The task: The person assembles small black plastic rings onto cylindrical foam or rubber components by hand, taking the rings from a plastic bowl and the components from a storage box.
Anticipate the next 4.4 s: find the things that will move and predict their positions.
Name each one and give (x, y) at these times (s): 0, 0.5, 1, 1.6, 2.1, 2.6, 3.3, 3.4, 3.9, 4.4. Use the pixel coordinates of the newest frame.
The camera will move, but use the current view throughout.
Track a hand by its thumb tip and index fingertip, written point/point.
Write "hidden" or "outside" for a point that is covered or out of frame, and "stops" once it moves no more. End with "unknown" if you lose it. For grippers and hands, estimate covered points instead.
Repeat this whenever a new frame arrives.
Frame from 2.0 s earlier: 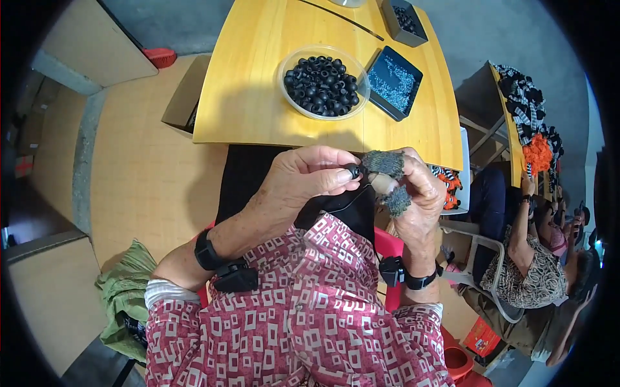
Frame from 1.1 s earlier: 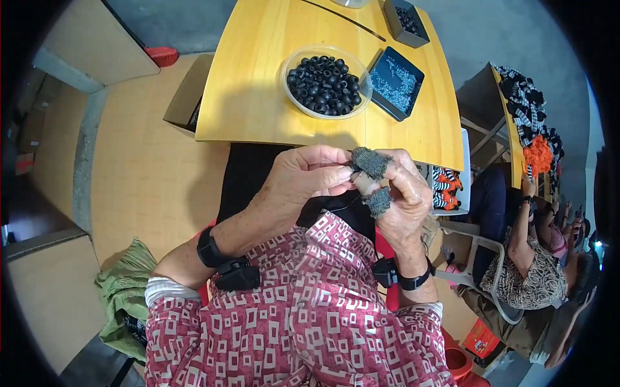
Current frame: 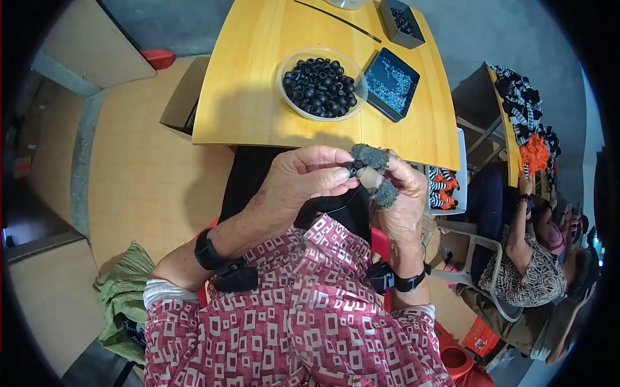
black hollow round component: (354, 168) (346, 161) (352, 169) (353, 171) (355, 174) (353, 172) (352, 179) (352, 179) (352, 192) (349, 192)
left hand: (342, 171)/(351, 161) (339, 165)/(350, 154) (344, 170)/(354, 159) (345, 172)/(353, 163) (347, 175)/(354, 166) (343, 172)/(349, 165) (341, 178)/(349, 172) (341, 176)/(348, 174) (344, 184)/(350, 186) (344, 187)/(348, 186)
right hand: (362, 176)/(366, 153) (370, 175)/(378, 156) (370, 177)/(374, 159) (370, 179)/(372, 160) (368, 182)/(371, 165) (355, 186)/(361, 172) (350, 189)/(359, 166) (350, 189)/(358, 166) (345, 201)/(355, 182) (342, 198)/(357, 188)

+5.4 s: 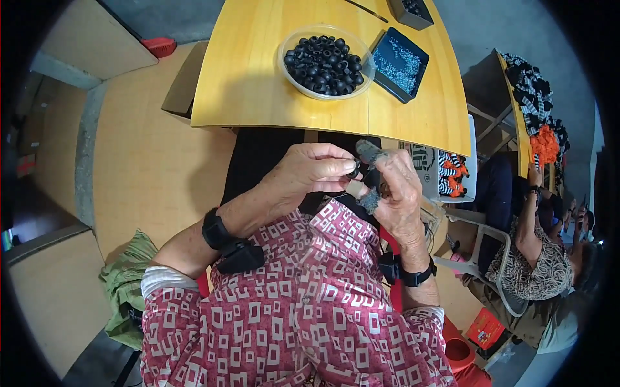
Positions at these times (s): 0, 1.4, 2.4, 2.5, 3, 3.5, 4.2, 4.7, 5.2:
black hollow round component: (354, 168) hidden (366, 183) (364, 180) (371, 160) (361, 158) (359, 167) (363, 169) (366, 170)
left hand: (350, 162)/(354, 163) (352, 183)/(346, 178) (356, 146)/(365, 147) (355, 132)/(369, 139) (356, 145)/(367, 148) (350, 153)/(361, 143) (347, 166)/(350, 154) (349, 166)/(347, 155) (351, 170)/(356, 154)
right hand: (357, 184)/(370, 154) (348, 198)/(360, 183) (355, 184)/(381, 176) (351, 182)/(381, 175) (356, 161)/(388, 151) (348, 163)/(371, 148) (353, 175)/(371, 159) (360, 176)/(368, 159) (371, 178)/(380, 160)

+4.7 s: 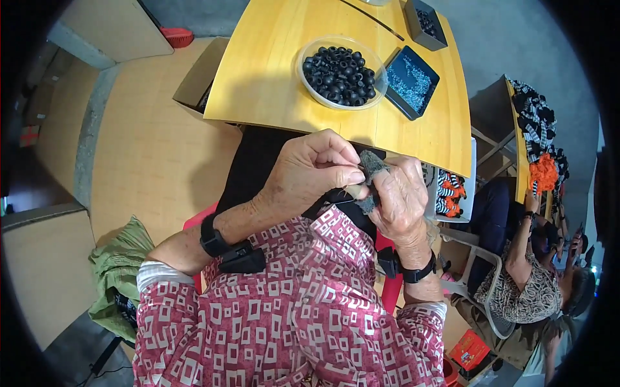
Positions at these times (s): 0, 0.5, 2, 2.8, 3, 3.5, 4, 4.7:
black hollow round component: (368, 178) (371, 180) hidden (380, 189) (388, 193) (379, 181) (317, 141) hidden
left hand: (355, 175)/(355, 164) (357, 178)/(363, 163) (379, 133)/(409, 166) (359, 134)/(379, 149) (355, 149)/(371, 160) (355, 169)/(367, 167) (309, 141)/(316, 123) (191, 64)/(194, 58)
right hand: (365, 185)/(374, 170) (374, 188)/(385, 172) (350, 196)/(360, 180) (360, 187)/(390, 187) (362, 194)/(399, 190) (356, 182)/(387, 176) (339, 167)/(352, 149) (395, 145)/(400, 137)

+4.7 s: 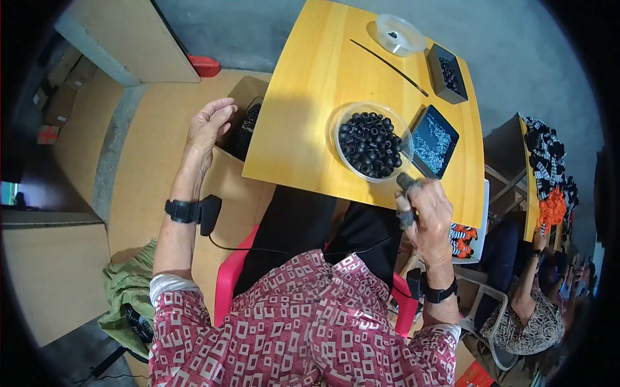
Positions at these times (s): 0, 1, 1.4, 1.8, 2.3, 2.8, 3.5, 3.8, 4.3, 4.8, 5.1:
black hollow round component: hidden hidden hidden hidden (359, 156) (369, 166) (371, 169) (372, 171) (373, 175) (372, 171) (373, 169)
left hand: (229, 106)/(231, 100) (297, 123)/(306, 114) (352, 147)/(358, 139) (364, 155)/(368, 147) (352, 148)/(360, 146) (362, 157)/(371, 157) (363, 161)/(373, 159) (391, 171)/(402, 173) (405, 181)/(408, 170) (404, 180)/(403, 178) (404, 177)/(400, 180)
right hand: (404, 198)/(408, 192) (378, 136)/(372, 123) (380, 149)/(386, 132) (378, 172)/(382, 158) (460, 155)/(469, 147) (465, 161)/(463, 151) (466, 167)/(441, 155) (424, 175)/(425, 162) (413, 178)/(430, 165) (416, 169)/(432, 165) (413, 170)/(429, 168)

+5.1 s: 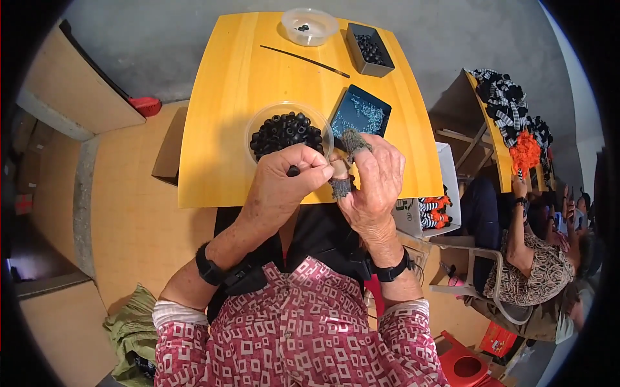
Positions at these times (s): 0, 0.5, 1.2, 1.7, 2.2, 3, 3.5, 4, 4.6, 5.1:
black hollow round component: (293, 171) (295, 172) (297, 172) (309, 184) (283, 184) hidden hidden hidden hidden hidden
left hand: (328, 169)/(325, 174) (329, 172)/(330, 174) (325, 172)/(321, 176) (335, 184)/(328, 185) (316, 180)/(321, 169) (335, 219)/(338, 205) (321, 226)/(327, 203) (321, 259)/(330, 238) (311, 264)/(312, 254) (315, 252)/(311, 188)
right hand: (337, 159)/(352, 153) (342, 163)/(353, 152) (342, 167)/(351, 152) (341, 174)/(356, 164) (339, 172)/(356, 147) (328, 201)/(313, 156) (310, 210)/(301, 158) (354, 225)/(278, 179) (347, 225)/(275, 187) (318, 205)/(294, 169)

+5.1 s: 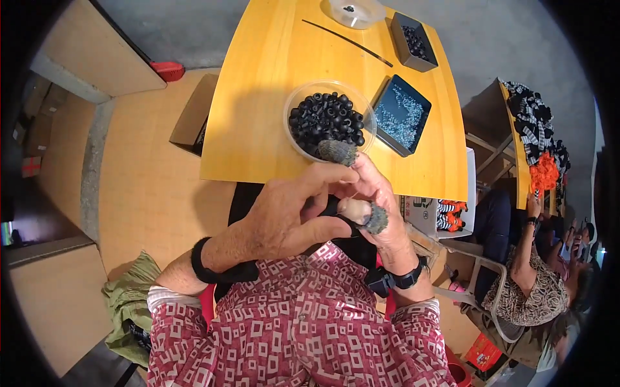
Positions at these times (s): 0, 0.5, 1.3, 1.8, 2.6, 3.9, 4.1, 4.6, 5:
black hollow round component: hidden hidden hidden hidden hidden (274, 179) (280, 184) (312, 189) hidden
left hand: (350, 237)/(353, 172) (346, 249)/(351, 230) (333, 239)/(352, 227) (347, 214)/(345, 172) (334, 245)/(327, 229) (286, 180)/(302, 174) (292, 185)/(308, 175) (321, 192)/(323, 191) (329, 198)/(340, 193)
right hand: (359, 190)/(333, 149) (339, 238)/(312, 166) (354, 231)/(303, 170) (328, 196)/(332, 150) (332, 257)/(303, 175) (401, 116)/(393, 103) (401, 115)/(397, 101) (414, 101)/(410, 97) (420, 107)/(417, 100)

